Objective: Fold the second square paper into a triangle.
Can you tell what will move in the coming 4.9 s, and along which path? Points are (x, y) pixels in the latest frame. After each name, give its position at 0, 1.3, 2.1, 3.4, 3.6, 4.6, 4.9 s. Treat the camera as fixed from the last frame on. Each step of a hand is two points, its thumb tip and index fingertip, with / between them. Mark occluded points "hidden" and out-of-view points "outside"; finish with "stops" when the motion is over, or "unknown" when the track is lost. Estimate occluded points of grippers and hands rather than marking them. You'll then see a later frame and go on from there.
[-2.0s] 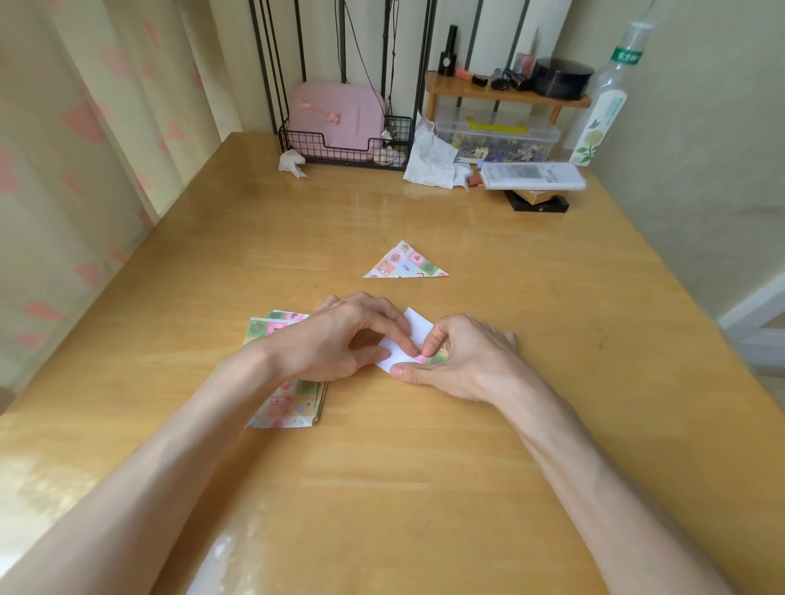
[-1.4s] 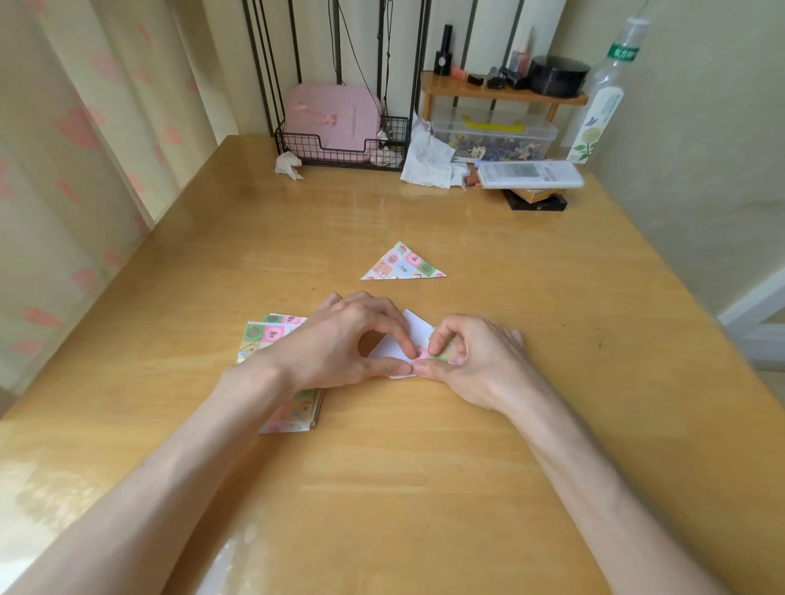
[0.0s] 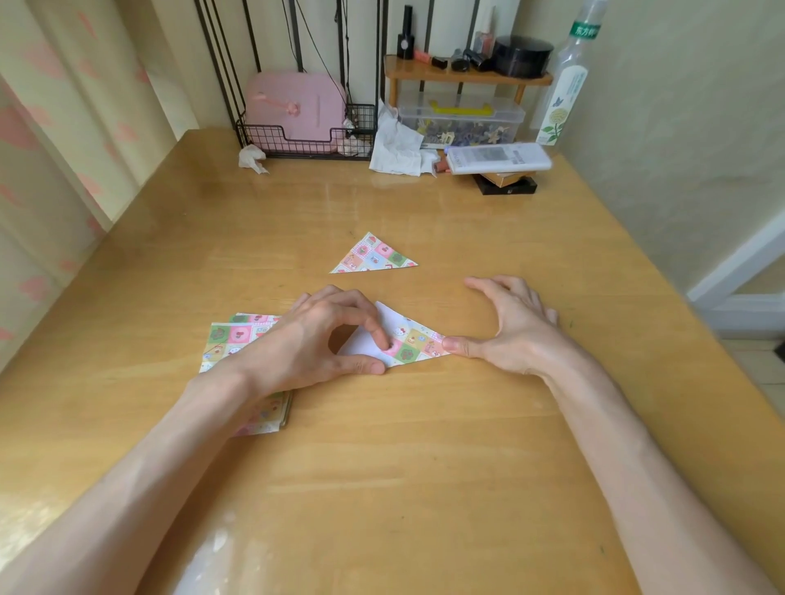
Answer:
left hand: (390, 367)/(388, 347) (353, 340)/(388, 347) (365, 350)/(387, 347) (395, 369)/(403, 352) (404, 374)/(405, 365) (410, 347)/(392, 352) (410, 350)/(388, 350)
right hand: (438, 343)/(462, 275) (356, 363)/(396, 277) (386, 358)/(422, 319) (404, 346)/(401, 332) (405, 345)/(401, 332) (412, 352)/(409, 339) (409, 353)/(405, 335)

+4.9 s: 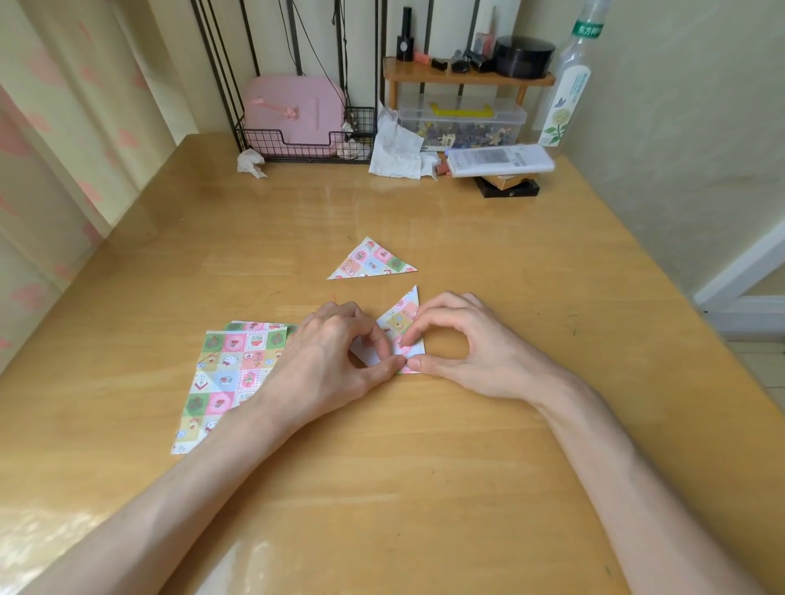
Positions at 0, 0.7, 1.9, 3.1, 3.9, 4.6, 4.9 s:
left hand: (407, 359)/(386, 359) (407, 358)/(385, 360) (393, 370)/(379, 358) (373, 359)/(380, 354) (374, 358)/(380, 355) (396, 363)/(377, 358) (402, 367)/(379, 353)
right hand: (407, 363)/(403, 343) (412, 350)/(404, 344) (394, 366)/(401, 346) (365, 375)/(387, 343) (383, 368)/(395, 305) (398, 366)/(405, 285) (401, 365)/(405, 292)

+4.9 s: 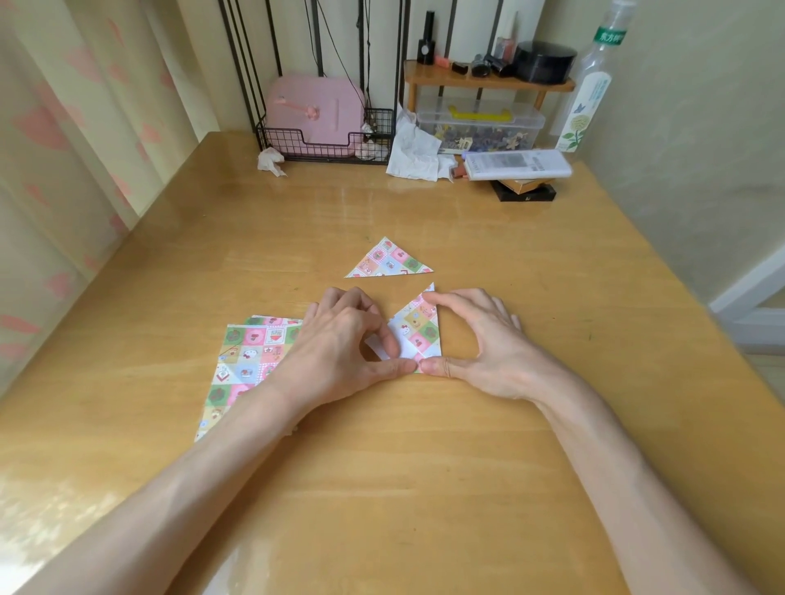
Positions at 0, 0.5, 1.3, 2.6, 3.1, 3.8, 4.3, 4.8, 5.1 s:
patterned origami paper with white back: (412, 334) (414, 330) (407, 328) (396, 320) stops
left hand: (419, 365)/(396, 351) (412, 373)/(413, 324) (399, 362)/(399, 360) (395, 351)/(385, 353) (384, 330)/(368, 348) (386, 336)/(349, 349) (387, 344)/(354, 316) (385, 351)/(394, 337) (378, 349)/(387, 335)
right hand: (417, 363)/(422, 292) (408, 354)/(411, 305) (445, 345)/(420, 347) (421, 356)/(424, 356) (415, 339)/(423, 348) (411, 338)/(429, 348) (413, 336)/(421, 332) (397, 340)/(415, 335) (388, 341)/(417, 333)

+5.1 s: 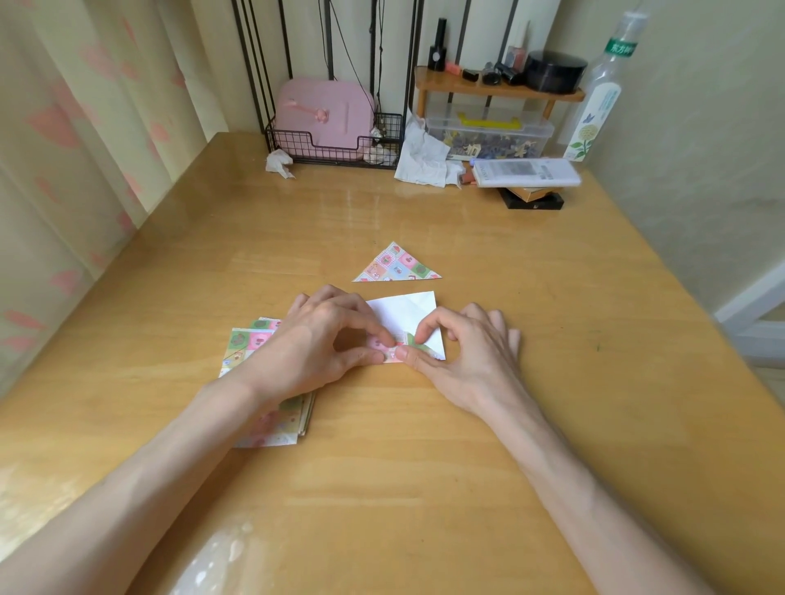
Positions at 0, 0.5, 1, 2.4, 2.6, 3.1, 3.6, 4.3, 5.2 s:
patterned origami paper with white back: (405, 326) (401, 326) (395, 324) (402, 325) (402, 326) (402, 326) (408, 330) (427, 339) (423, 347)
left hand: (385, 355)/(395, 341) (377, 353)/(391, 343) (340, 332)/(387, 339) (398, 352)/(381, 343) (398, 352)/(381, 343) (387, 356)/(384, 341) (382, 351)/(400, 348) (395, 346)/(399, 342) (408, 341)/(377, 350)
right hand: (396, 347)/(424, 340) (377, 350)/(417, 342) (360, 354)/(406, 343) (405, 344)/(438, 279) (412, 348)/(442, 277) (431, 345)/(445, 286) (439, 326)/(423, 292) (420, 352)/(414, 336) (429, 336)/(436, 317)

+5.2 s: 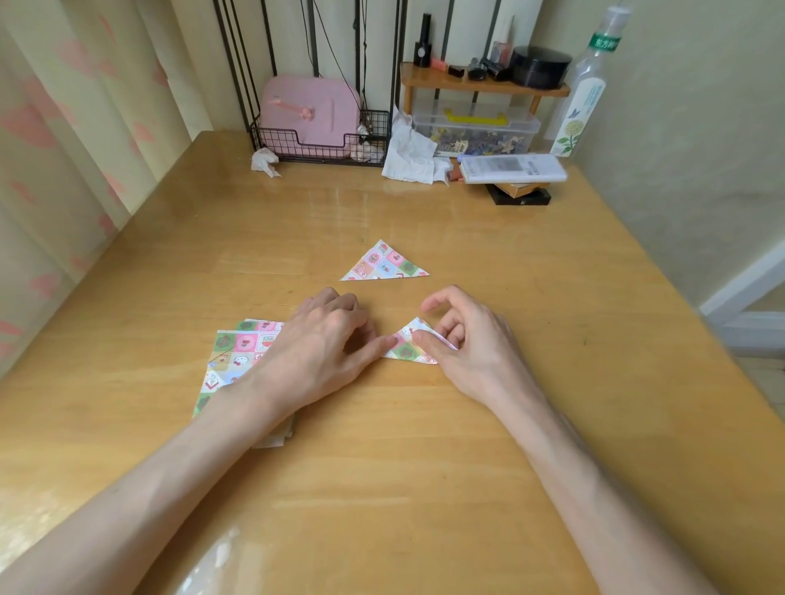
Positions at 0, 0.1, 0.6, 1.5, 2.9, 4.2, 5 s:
left hand: (395, 339)/(365, 349) (396, 338)/(364, 349) (398, 346)/(356, 356) (394, 340)/(354, 359) (398, 342)/(354, 359) (393, 365)/(386, 351) (359, 367)/(384, 350)
right hand: (417, 334)/(424, 315) (418, 332)/(424, 319) (413, 337)/(421, 325) (409, 336)/(402, 326) (404, 330)/(405, 330) (389, 342)/(408, 333) (378, 359)/(412, 336)

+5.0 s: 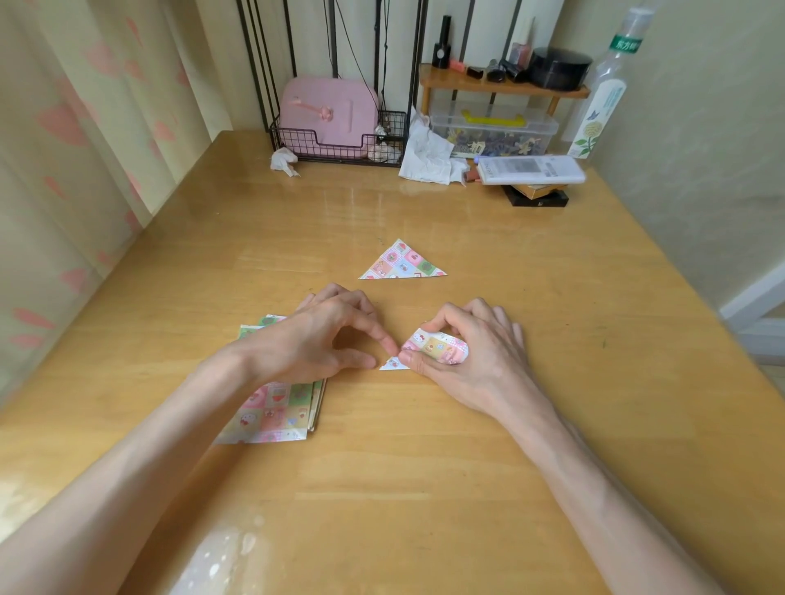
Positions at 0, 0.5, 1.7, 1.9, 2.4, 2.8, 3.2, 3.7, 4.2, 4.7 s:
left hand: (379, 364)/(404, 348) (354, 338)/(401, 346) (387, 351)/(402, 350) (406, 349)/(399, 351) (419, 350)/(423, 337) (418, 349)/(424, 338) (417, 350)/(422, 338) (418, 350)/(418, 341) (425, 332)/(411, 295) (416, 311)/(415, 324)
right hand: (397, 357)/(430, 335) (382, 366)/(427, 334) (407, 355)/(442, 298) (411, 354)/(445, 297) (421, 352)/(463, 286) (438, 354)/(485, 282) (462, 352)/(500, 280) (443, 343)/(443, 336) (438, 334)/(437, 307) (426, 321)/(429, 326)

